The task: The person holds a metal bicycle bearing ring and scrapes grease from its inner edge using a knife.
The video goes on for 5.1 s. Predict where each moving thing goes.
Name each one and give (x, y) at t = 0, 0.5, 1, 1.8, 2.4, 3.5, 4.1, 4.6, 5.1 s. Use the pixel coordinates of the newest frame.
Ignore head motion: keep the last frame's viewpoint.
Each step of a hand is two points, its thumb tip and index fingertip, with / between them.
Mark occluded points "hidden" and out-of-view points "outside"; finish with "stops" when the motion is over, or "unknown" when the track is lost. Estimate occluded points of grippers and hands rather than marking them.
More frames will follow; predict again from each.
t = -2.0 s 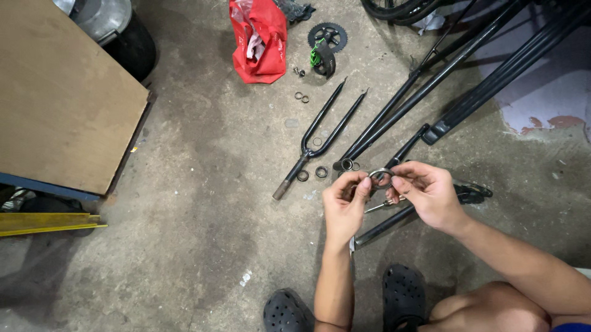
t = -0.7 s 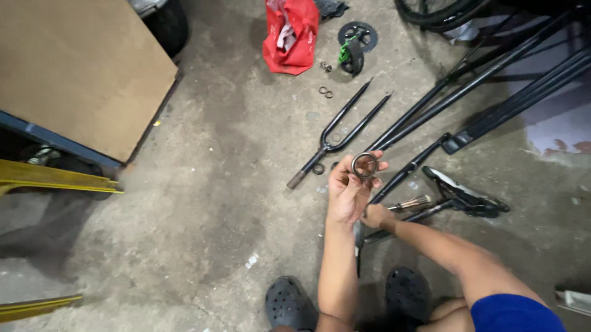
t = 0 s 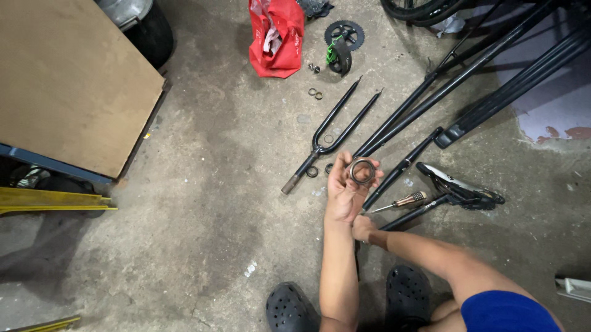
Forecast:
metal bearing ring: (362, 172) (335, 162) (381, 165) (362, 171) (374, 176) (376, 187) (374, 192) (381, 186) (386, 184)
large knife with blue handle: (356, 251) (375, 203) (463, 201) (478, 189) (519, 186) hidden (467, 233) (486, 246) (499, 247)
left hand: (350, 182)/(352, 160) (332, 169)/(331, 149) (392, 161)/(393, 151) (343, 180)/(366, 156) (361, 194)/(372, 164) (349, 193)/(383, 174) (369, 213)/(364, 191) (373, 202)/(376, 174) (375, 199)/(382, 172)
right hand: (341, 225)/(351, 223) (375, 176)/(374, 168) (435, 170)/(419, 161) (433, 183)/(429, 165) (433, 203)/(400, 180) (426, 216)/(413, 186) (414, 218)/(395, 200) (412, 214)/(389, 194) (411, 208)/(389, 190)

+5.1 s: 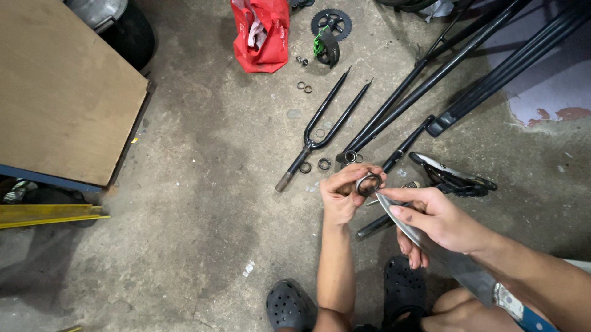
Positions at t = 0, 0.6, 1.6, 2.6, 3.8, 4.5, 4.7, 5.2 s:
metal bearing ring: (368, 184) (371, 191) (370, 205) (376, 204) (382, 202) (373, 191) (376, 193) (378, 204)
large knife with blue handle: (462, 267) (466, 268) (479, 262) (484, 266) (483, 261) (472, 265) (478, 266) (487, 258)
left hand: (358, 200)/(364, 172) (364, 205)/(372, 180) (370, 222)/(374, 196) (367, 219)/(378, 193) (378, 220)/(389, 196) (368, 207)/(371, 179) (370, 210)/(375, 182) (373, 220)/(383, 193)
right hand: (396, 207)/(374, 189) (397, 208)/(374, 191) (398, 218)/(371, 208) (401, 221)/(374, 208) (401, 215)/(382, 216) (398, 209)/(374, 202) (400, 211)/(374, 204) (399, 216)/(375, 217)

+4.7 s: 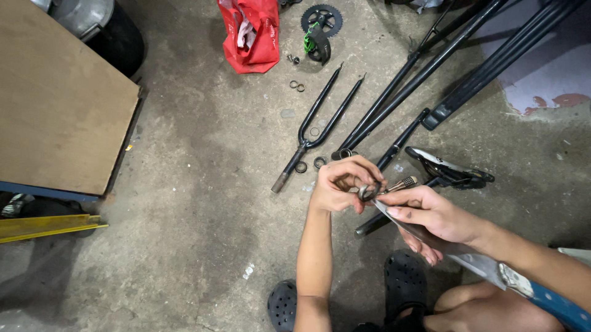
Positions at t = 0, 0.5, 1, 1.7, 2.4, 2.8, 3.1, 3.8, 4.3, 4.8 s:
metal bearing ring: (369, 191) (372, 203) (378, 213) (375, 201) (376, 199) (386, 209) (381, 204) (373, 191) (369, 181) (374, 180)
large knife with blue handle: (475, 262) (484, 254) (482, 246) (484, 250) (492, 247) (499, 236) (489, 245) (484, 255) (475, 258) (473, 259)
left hand: (363, 209)/(369, 179) (367, 218)/(377, 191) (369, 231)/(386, 203) (370, 217)/(382, 191) (372, 217)/(384, 186) (379, 227)/(395, 198) (381, 219)/(389, 191) (373, 204)/(373, 180) (379, 195)/(356, 182) (385, 187)/(360, 185)
right hand: (395, 209)/(369, 201) (394, 214)/(370, 215) (394, 219)/(391, 235) (394, 211)/(374, 217) (398, 212)/(378, 215) (405, 215)/(387, 220) (401, 213)/(383, 216) (405, 206)/(381, 204) (414, 191)/(385, 180) (414, 193)/(386, 176)

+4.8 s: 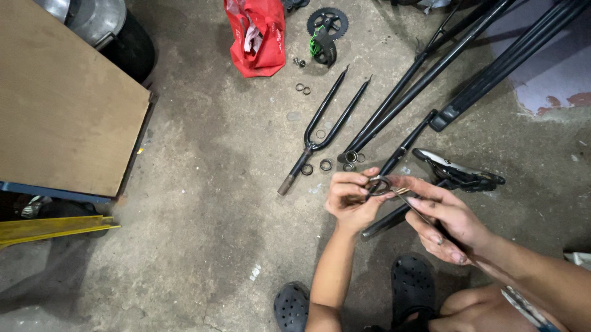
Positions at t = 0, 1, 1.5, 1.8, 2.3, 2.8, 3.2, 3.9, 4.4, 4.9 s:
metal bearing ring: (378, 185) (381, 182) (387, 185) (382, 187) (365, 181) (388, 180) (401, 182) (403, 188) (408, 194) (409, 203)
large knife with blue handle: (477, 267) (463, 265) (466, 266) (481, 259) (468, 260) (450, 254) (450, 248) (464, 254) (464, 254) (455, 250)
left hand: (389, 192)/(363, 191) (390, 185)/(369, 196) (394, 194)/(375, 200) (389, 195)/(371, 189) (376, 195)/(353, 176) (396, 197)/(380, 187) (406, 201)/(394, 184) (398, 198)/(396, 189) (418, 214)/(400, 197) (419, 218)/(402, 207)
right hand: (417, 199)/(389, 182) (414, 192)/(389, 175) (412, 190)/(387, 175) (415, 189)/(387, 181) (418, 189)/(393, 172) (416, 185)/(399, 185) (419, 188)/(409, 189) (423, 195)/(410, 195) (430, 187)/(418, 198) (431, 194)/(423, 210)

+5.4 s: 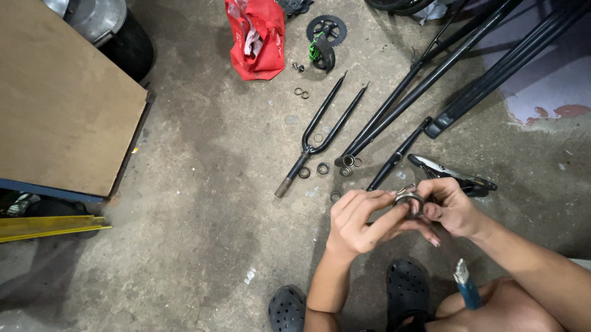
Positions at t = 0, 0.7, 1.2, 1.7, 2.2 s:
metal bearing ring: (408, 204) (413, 196) (411, 199) (399, 192) (397, 186)
large knife with blue handle: (451, 247) (443, 244) (443, 246) (435, 245) (434, 235)
left hand: (417, 225)/(400, 206) (324, 312)/(349, 296) (342, 282)/(352, 282) (386, 196)/(388, 195) (386, 187)/(385, 179)
right hand: (432, 208)/(420, 214) (436, 197)/(423, 203) (435, 200)/(422, 205) (419, 192)/(409, 197) (409, 190)/(408, 185)

